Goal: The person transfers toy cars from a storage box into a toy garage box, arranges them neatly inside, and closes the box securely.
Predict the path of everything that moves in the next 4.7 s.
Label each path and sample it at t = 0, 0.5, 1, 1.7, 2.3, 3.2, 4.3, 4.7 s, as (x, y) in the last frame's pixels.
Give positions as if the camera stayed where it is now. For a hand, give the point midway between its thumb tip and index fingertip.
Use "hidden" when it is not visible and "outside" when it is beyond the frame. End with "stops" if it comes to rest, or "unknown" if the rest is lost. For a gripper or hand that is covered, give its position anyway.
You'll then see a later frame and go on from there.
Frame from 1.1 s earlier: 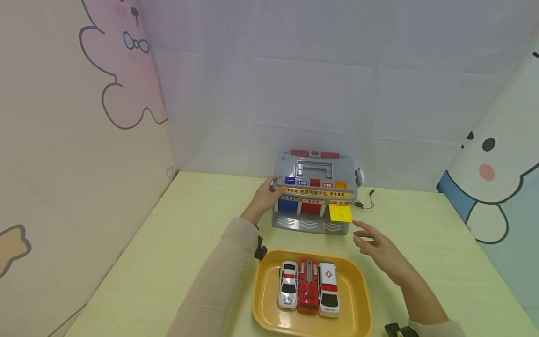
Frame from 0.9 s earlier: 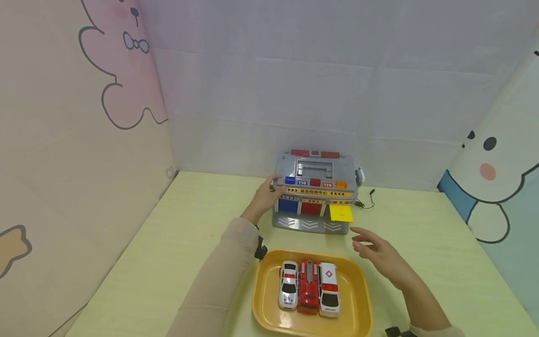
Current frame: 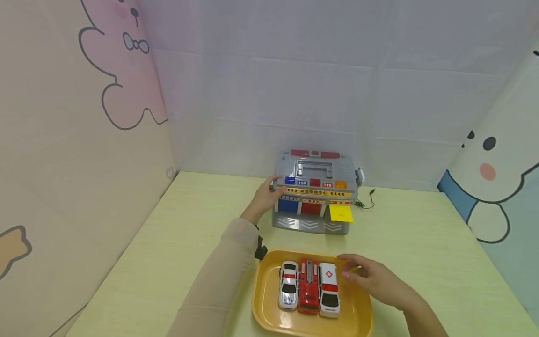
white toy ambulance: (329, 289) (329, 289) (329, 289) (328, 291) (328, 291) (336, 284) (353, 267) (362, 260)
right hand: (338, 269) (330, 281) (326, 282) (325, 284) (326, 285) (333, 276) (352, 256) (361, 250)

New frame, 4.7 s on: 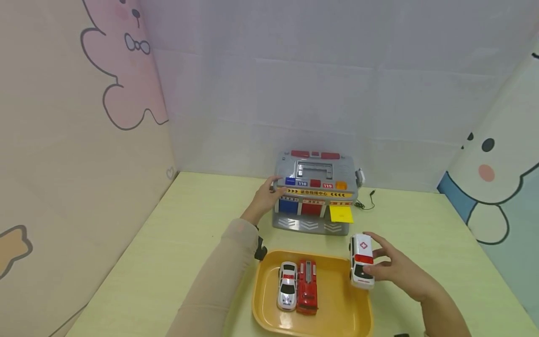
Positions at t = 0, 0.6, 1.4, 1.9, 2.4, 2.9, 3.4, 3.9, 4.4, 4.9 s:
white toy ambulance: (362, 260) (366, 248) (358, 239) (346, 238) (337, 237) (335, 235) (337, 229) (336, 227) (334, 225) hidden
right hand: (361, 251) (367, 239) (359, 231) (349, 229) (338, 225) (337, 224) (342, 221) (344, 220) stops

